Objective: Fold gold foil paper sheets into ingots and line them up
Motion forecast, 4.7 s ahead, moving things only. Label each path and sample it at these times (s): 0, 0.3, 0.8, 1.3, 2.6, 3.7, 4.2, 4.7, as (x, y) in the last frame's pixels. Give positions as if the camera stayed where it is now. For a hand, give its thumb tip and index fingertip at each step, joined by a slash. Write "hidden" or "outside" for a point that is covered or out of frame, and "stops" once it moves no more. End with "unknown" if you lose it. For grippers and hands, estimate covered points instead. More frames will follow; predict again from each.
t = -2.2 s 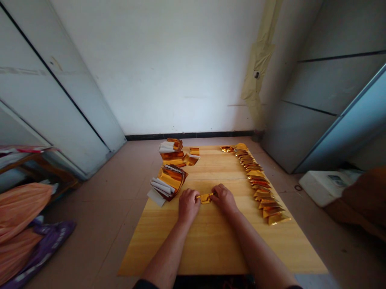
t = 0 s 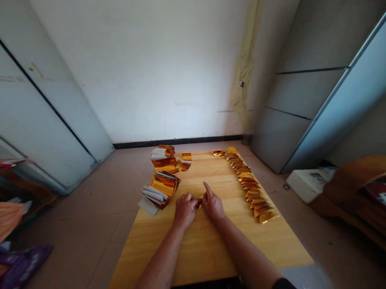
left hand: (194, 204)/(202, 201) (194, 205)/(201, 201) (197, 203)/(203, 204) (196, 200)/(195, 200) (192, 201)/(197, 192) (192, 199)/(195, 192) (194, 198)/(193, 187) (196, 200)/(193, 186)
right hand: (206, 198)/(204, 183) (211, 187)/(214, 170) (206, 198)/(203, 201) (208, 197)/(205, 196) (210, 198)/(208, 199) (209, 198)/(206, 197) (208, 198)/(205, 197) (207, 199)/(204, 199)

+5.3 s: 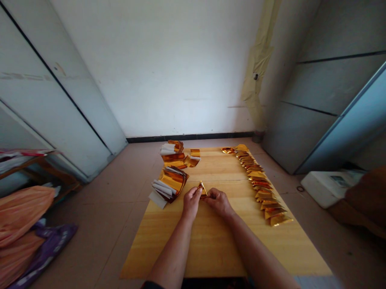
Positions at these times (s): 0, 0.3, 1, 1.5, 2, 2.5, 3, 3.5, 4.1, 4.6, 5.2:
left hand: (202, 188)/(202, 194) (202, 189)/(202, 194) (203, 193)/(201, 193) (205, 194)/(204, 192) (203, 192)/(202, 197) (202, 195)/(203, 200) (202, 198)/(202, 200) (202, 199)/(202, 199) (201, 196)/(200, 197) (204, 197)/(202, 200) (204, 198)/(200, 202)

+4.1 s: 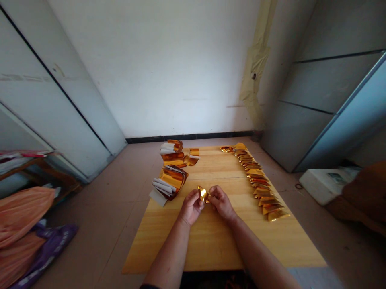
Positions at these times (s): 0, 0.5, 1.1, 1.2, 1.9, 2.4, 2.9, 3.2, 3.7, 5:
right hand: (208, 197)/(211, 195) (206, 199)/(209, 197) (208, 199)/(206, 201) (208, 199)/(204, 201) (205, 199)/(199, 194) (207, 200)/(199, 194) (205, 200)/(207, 189) (211, 197)/(209, 196) (213, 197)/(210, 197) (214, 194)/(212, 196)

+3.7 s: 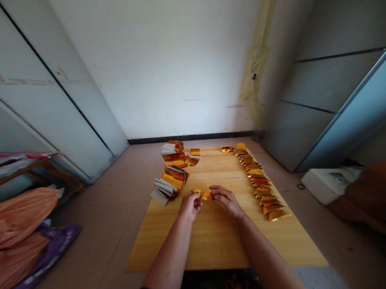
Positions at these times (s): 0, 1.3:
left hand: (201, 194)/(197, 194) (207, 193)/(206, 189)

